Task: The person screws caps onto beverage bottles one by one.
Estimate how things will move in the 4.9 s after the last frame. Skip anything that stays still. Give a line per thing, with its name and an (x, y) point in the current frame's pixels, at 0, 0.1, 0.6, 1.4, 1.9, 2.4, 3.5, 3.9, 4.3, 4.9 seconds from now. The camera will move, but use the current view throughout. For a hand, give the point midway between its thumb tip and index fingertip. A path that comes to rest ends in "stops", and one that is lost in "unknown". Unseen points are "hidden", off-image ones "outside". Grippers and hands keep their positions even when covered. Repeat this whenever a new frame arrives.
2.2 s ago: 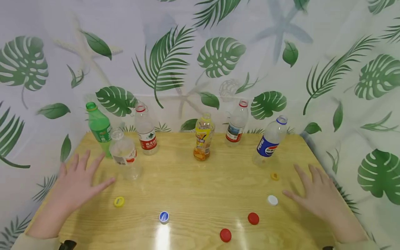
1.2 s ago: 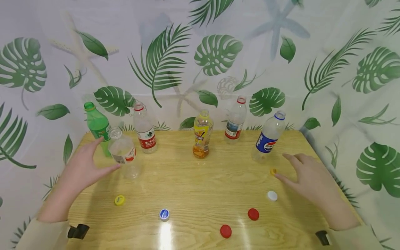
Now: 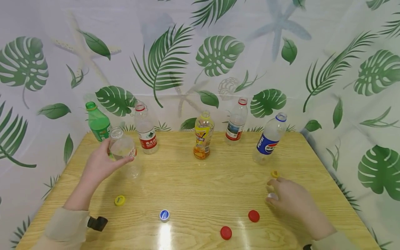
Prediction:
clear bottle with red and white label: (126, 153) (126, 153) (126, 153) (125, 153) (126, 152) (137, 150) (190, 171) (197, 179) (197, 180) (197, 177)
left hand: (138, 146) (138, 146) (137, 147) (137, 149) (137, 149) (148, 147) (198, 167) (203, 173) (207, 171) (207, 170)

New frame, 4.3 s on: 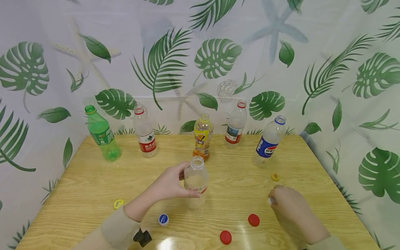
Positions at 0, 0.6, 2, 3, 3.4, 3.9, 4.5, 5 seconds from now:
white bottle cap: (272, 201) (271, 200) (270, 200) (235, 150) (221, 140) (205, 140) (195, 152) (196, 157)
right hand: (272, 196) (271, 195) (268, 195) (239, 150) (228, 140) (217, 141) (205, 152) (206, 155)

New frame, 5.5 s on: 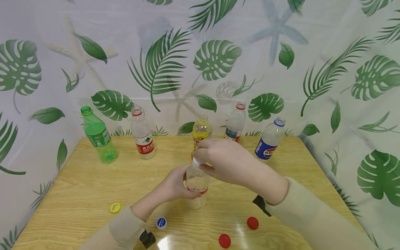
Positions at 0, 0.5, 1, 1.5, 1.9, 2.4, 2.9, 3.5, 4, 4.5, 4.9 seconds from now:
right hand: (206, 161) (205, 161) (209, 159) (203, 160) (203, 162) (204, 163) (206, 162) (205, 159) (204, 161) (207, 174) (204, 169)

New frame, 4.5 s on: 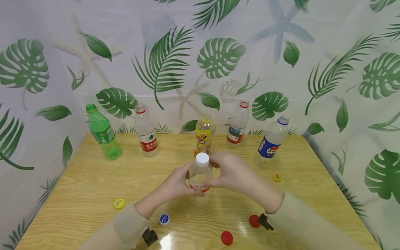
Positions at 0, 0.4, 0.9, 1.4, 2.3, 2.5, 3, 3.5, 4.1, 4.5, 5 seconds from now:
clear bottle with red and white label: (201, 180) (198, 175) (197, 174) (193, 177) (170, 147) (165, 145) (153, 143) (146, 151) (141, 158) stops
white bottle cap: (202, 158) (200, 154) (199, 154) (196, 155) (169, 125) (163, 123) (152, 123) (144, 130) (135, 136) stops
left hand: (210, 175) (207, 170) (205, 169) (200, 171) (179, 145) (174, 142) (163, 141) (157, 147) (151, 152) stops
right hand: (208, 171) (206, 166) (206, 167) (201, 170) (180, 143) (175, 139) (164, 137) (157, 146) (152, 149) stops

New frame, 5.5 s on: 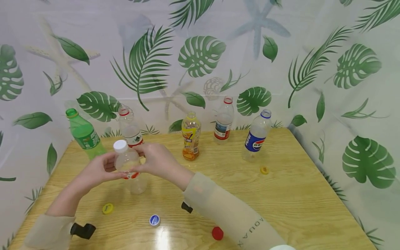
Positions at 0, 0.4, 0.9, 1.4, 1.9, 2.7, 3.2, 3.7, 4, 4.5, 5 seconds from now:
left hand: (140, 161) (140, 161) (138, 159) (129, 148) (93, 111) (84, 120) (95, 125) (99, 128) stops
right hand: (141, 157) (142, 158) (142, 158) (142, 158) (143, 158) (144, 158) (143, 158) (143, 157) (143, 157) (140, 152) (121, 151)

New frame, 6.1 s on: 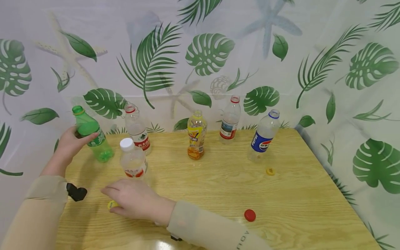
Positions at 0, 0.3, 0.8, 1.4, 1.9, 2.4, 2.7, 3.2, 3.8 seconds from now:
right hand: (120, 194) (125, 197) (125, 198) (122, 201) (134, 202) (138, 200) stops

